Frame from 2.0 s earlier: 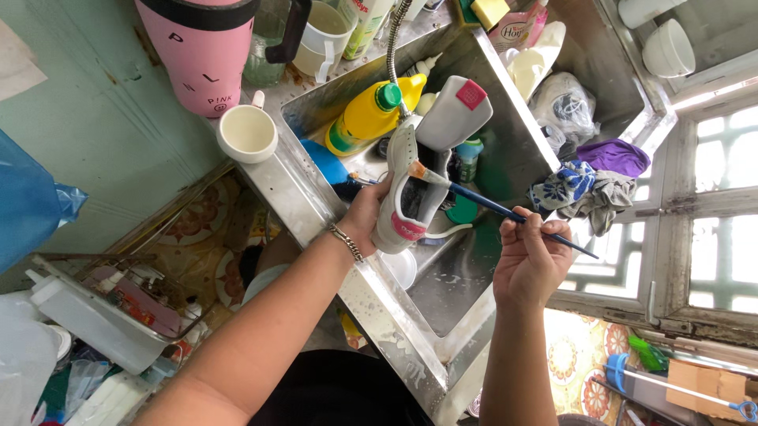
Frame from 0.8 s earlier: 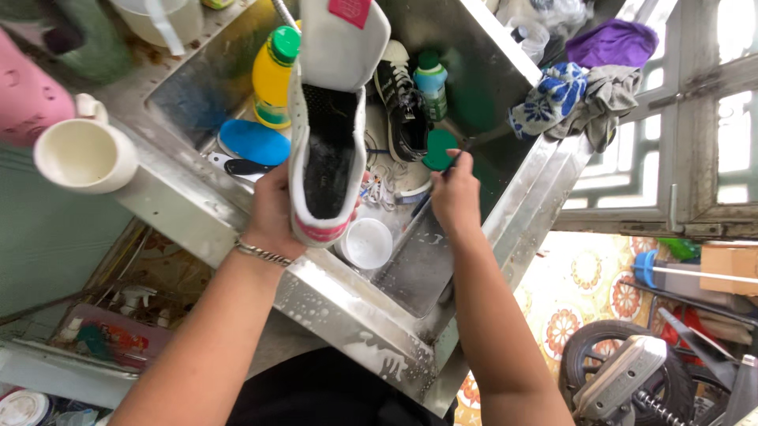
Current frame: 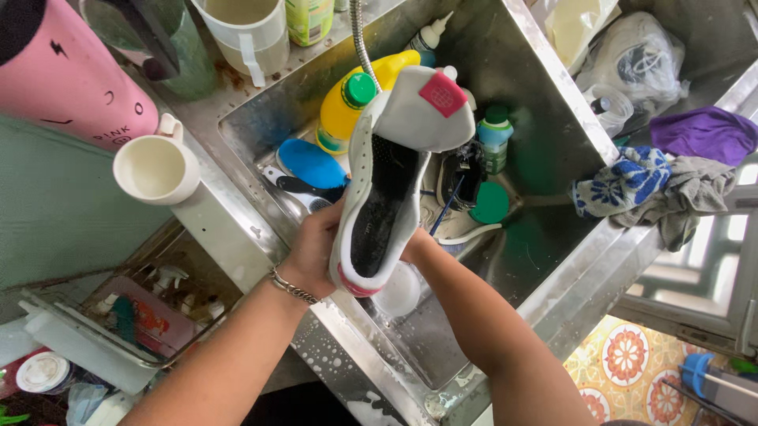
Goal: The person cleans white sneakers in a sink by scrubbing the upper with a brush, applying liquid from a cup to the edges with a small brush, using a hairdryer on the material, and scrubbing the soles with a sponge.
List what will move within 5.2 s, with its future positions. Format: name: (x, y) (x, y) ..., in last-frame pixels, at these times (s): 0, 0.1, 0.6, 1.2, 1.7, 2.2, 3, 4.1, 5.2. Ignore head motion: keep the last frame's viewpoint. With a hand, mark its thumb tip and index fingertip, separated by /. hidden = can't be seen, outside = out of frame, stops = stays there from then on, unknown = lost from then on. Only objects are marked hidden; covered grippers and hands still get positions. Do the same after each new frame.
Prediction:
white sneaker with pink tabs: (388, 178) (393, 183) (392, 191) (416, 179) (373, 158) (388, 190) (387, 191) (403, 177) (388, 196)
thin bright blue paintbrush: hidden hidden (616, 297) (200, 161) (322, 220) (486, 346) (485, 352) (180, 173) (477, 341)
left hand: (351, 192)/(383, 197) (349, 193)/(382, 193) (358, 186)/(398, 186) (375, 178)/(410, 191) (359, 180)/(395, 181) (352, 193)/(395, 190) (350, 192)/(390, 191) (362, 171)/(398, 174) (355, 190)/(396, 194)
right hand: (382, 243)/(375, 230) (387, 239)/(382, 230) (646, 298)/(655, 294) (182, 163)/(187, 157) (326, 220)/(345, 227) (500, 346)/(516, 361) (494, 344)/(513, 365) (167, 174)/(180, 182) (486, 335)/(500, 352)

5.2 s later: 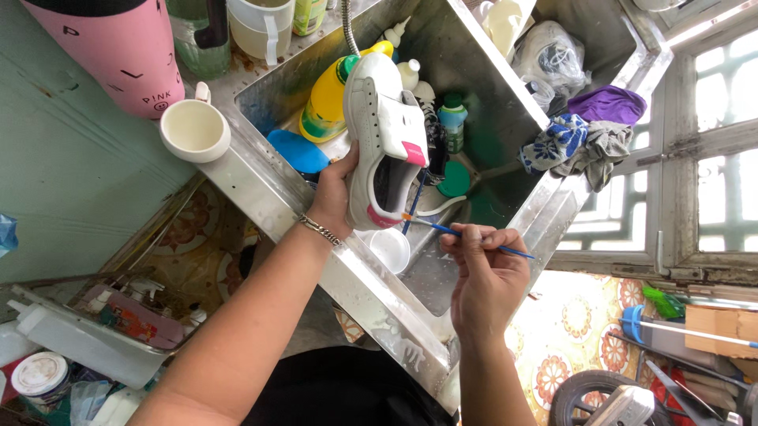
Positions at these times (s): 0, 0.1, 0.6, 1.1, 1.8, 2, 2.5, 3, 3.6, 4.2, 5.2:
white sneaker with pink tabs: (384, 144) (384, 144) (385, 140) (393, 150) (383, 162) (396, 116) (394, 128) (379, 138) (387, 146) (398, 152) (390, 129)
thin bright blue paintbrush: (468, 237) (472, 237) (452, 197) (477, 129) (305, 81) (199, 97) (275, 67) (436, 135) (438, 143) (428, 183) (458, 228)
left hand: (357, 140)/(390, 144) (356, 141)/(388, 141) (359, 137)/(391, 141) (362, 138)/(395, 141) (359, 141)/(391, 145) (365, 141)/(390, 150) (362, 137)/(392, 143) (355, 140)/(395, 157) (364, 148)/(401, 161) (373, 159)/(411, 186) (356, 141)/(384, 146)
right hand: (475, 231)/(486, 241) (481, 232)/(493, 243) (453, 193)/(467, 205) (473, 122)/(484, 143) (299, 81)/(314, 89) (205, 112)/(193, 107) (273, 64)/(288, 63) (445, 127)/(461, 134) (441, 138)/(455, 154) (423, 180)/(439, 202) (454, 228)/(470, 234)

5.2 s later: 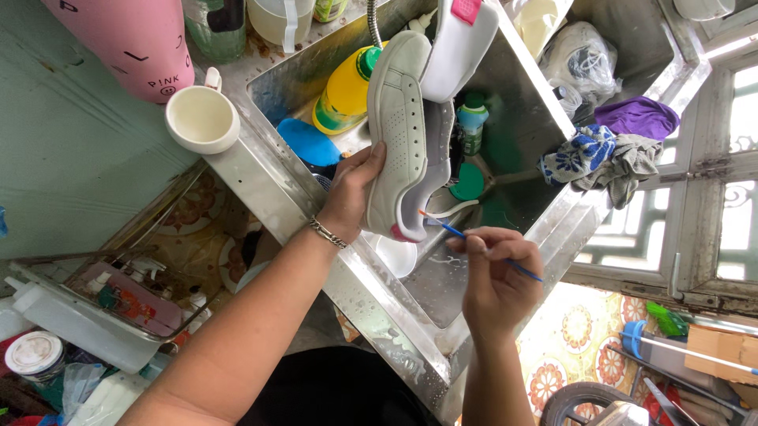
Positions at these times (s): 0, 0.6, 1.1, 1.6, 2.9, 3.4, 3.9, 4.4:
white sneaker with pink tabs: (415, 133) (418, 138) (417, 133) (407, 151) (424, 158) (440, 163) (417, 155) (445, 171)
thin bright blue paintbrush: (480, 245) (297, 111) (275, 107) (479, 161) (449, 205) (429, 236) (486, 237) hidden
left hand: (379, 143)/(407, 149) (377, 136)/(406, 143) (377, 137)/(405, 150) (388, 156)/(423, 172) (391, 161)/(428, 189) (393, 174)/(422, 200) (383, 165)/(418, 187) (400, 178)/(425, 191)
right hand: (475, 244)/(492, 253) (253, 108)/(265, 114) (215, 103)/(226, 102) (481, 153)/(500, 173) (460, 200)/(470, 226) (444, 237)/(459, 264) (517, 240)/(522, 252) (460, 233)/(458, 195)

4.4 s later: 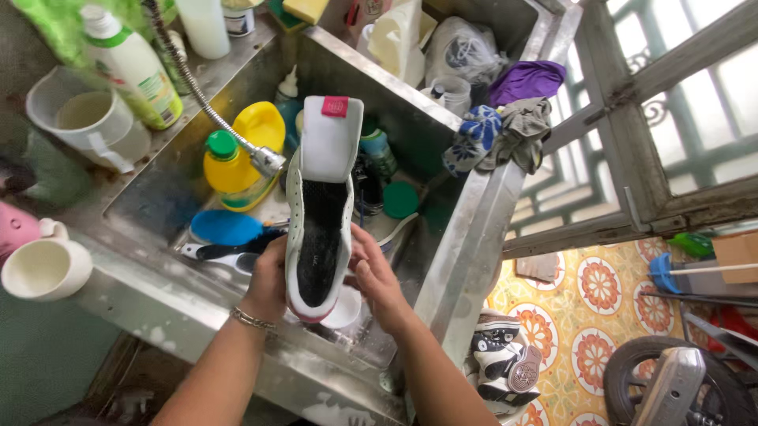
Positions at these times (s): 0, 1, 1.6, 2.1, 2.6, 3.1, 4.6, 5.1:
white sneaker with pink tabs: (321, 213) (515, 209) (509, 211) stops
black sneaker with beige sole: (367, 183) (353, 165) (337, 174) (299, 187) (297, 161) (344, 172) (285, 388) (283, 390)
white-handled scrub brush: (396, 233) (396, 233) (396, 233) (382, 236) (343, 207) (378, 184) (330, 285) (366, 286)
left hand: (294, 233)/(325, 233) (381, 227)/(373, 206) (347, 192)/(335, 195) (230, 192)/(278, 185) (206, 181)/(262, 172) (295, 190)/(314, 202) (296, 374)/(299, 304) (288, 377)/(304, 294)
right hand: (357, 264)/(352, 226) (531, 243)/(526, 220) (450, 263)/(468, 256) (371, 234)/(371, 229) (336, 218)/(350, 223) (354, 173)/(347, 166) (308, 308)/(302, 299) (377, 319)/(365, 289)

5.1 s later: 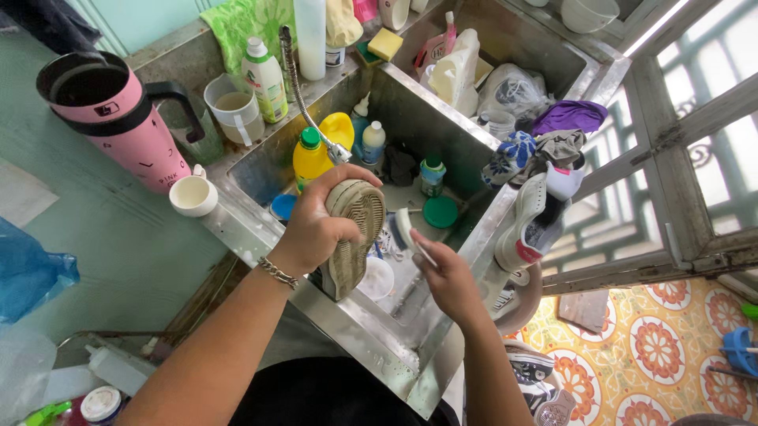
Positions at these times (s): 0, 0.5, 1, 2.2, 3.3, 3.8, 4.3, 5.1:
black sneaker with beige sole: (352, 234) (380, 236) (383, 234) (385, 221) (390, 227) (392, 226) (393, 227) (394, 220)
white-handled scrub brush: (410, 237) (424, 213) (418, 203) (403, 233) (410, 231) (398, 247) (405, 232) (392, 249)
left hand: (354, 235)/(373, 188) (386, 167)/(403, 190) (392, 170)/(404, 188) (382, 168)/(396, 183) (385, 176)/(400, 188) stops
right hand: (413, 266)/(408, 243) (414, 227)/(437, 184) (411, 220)/(429, 183) (394, 246)/(407, 210) (398, 249)/(414, 212) (399, 250)/(413, 215) (399, 255)/(412, 221) (387, 269)/(404, 235)

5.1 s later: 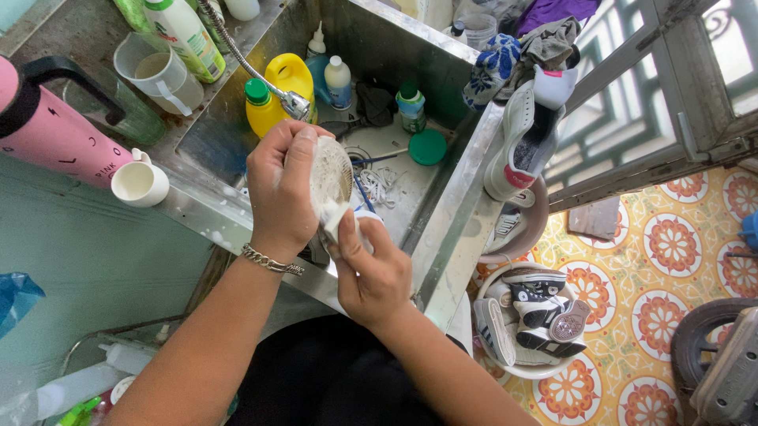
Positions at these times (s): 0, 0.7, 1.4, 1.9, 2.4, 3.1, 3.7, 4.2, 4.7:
black sneaker with beige sole: (329, 189) (331, 197) (329, 209) (323, 206) (328, 207) (330, 211) (333, 210) (329, 205) (327, 204)
white-handled scrub brush: (336, 224) (342, 228) (359, 208) (352, 203) (363, 188) (366, 189) (366, 188) (361, 196) (345, 213)
left hand: (304, 135)/(325, 146) (309, 143)/(328, 153) (307, 156)/(328, 164) (326, 163)/(327, 159) (330, 165)/(334, 160) (340, 175)/(339, 170) (334, 171)/(335, 165) (324, 167)/(330, 162) (324, 164)/(329, 161)
right hand: (339, 245)/(344, 206) (341, 244)/(343, 211) (354, 230)/(361, 192) (351, 227)/(361, 190) (359, 210)/(366, 181) (365, 216)/(369, 187) (363, 215)/(369, 178) (357, 224)/(361, 183) (351, 234)/(356, 191)

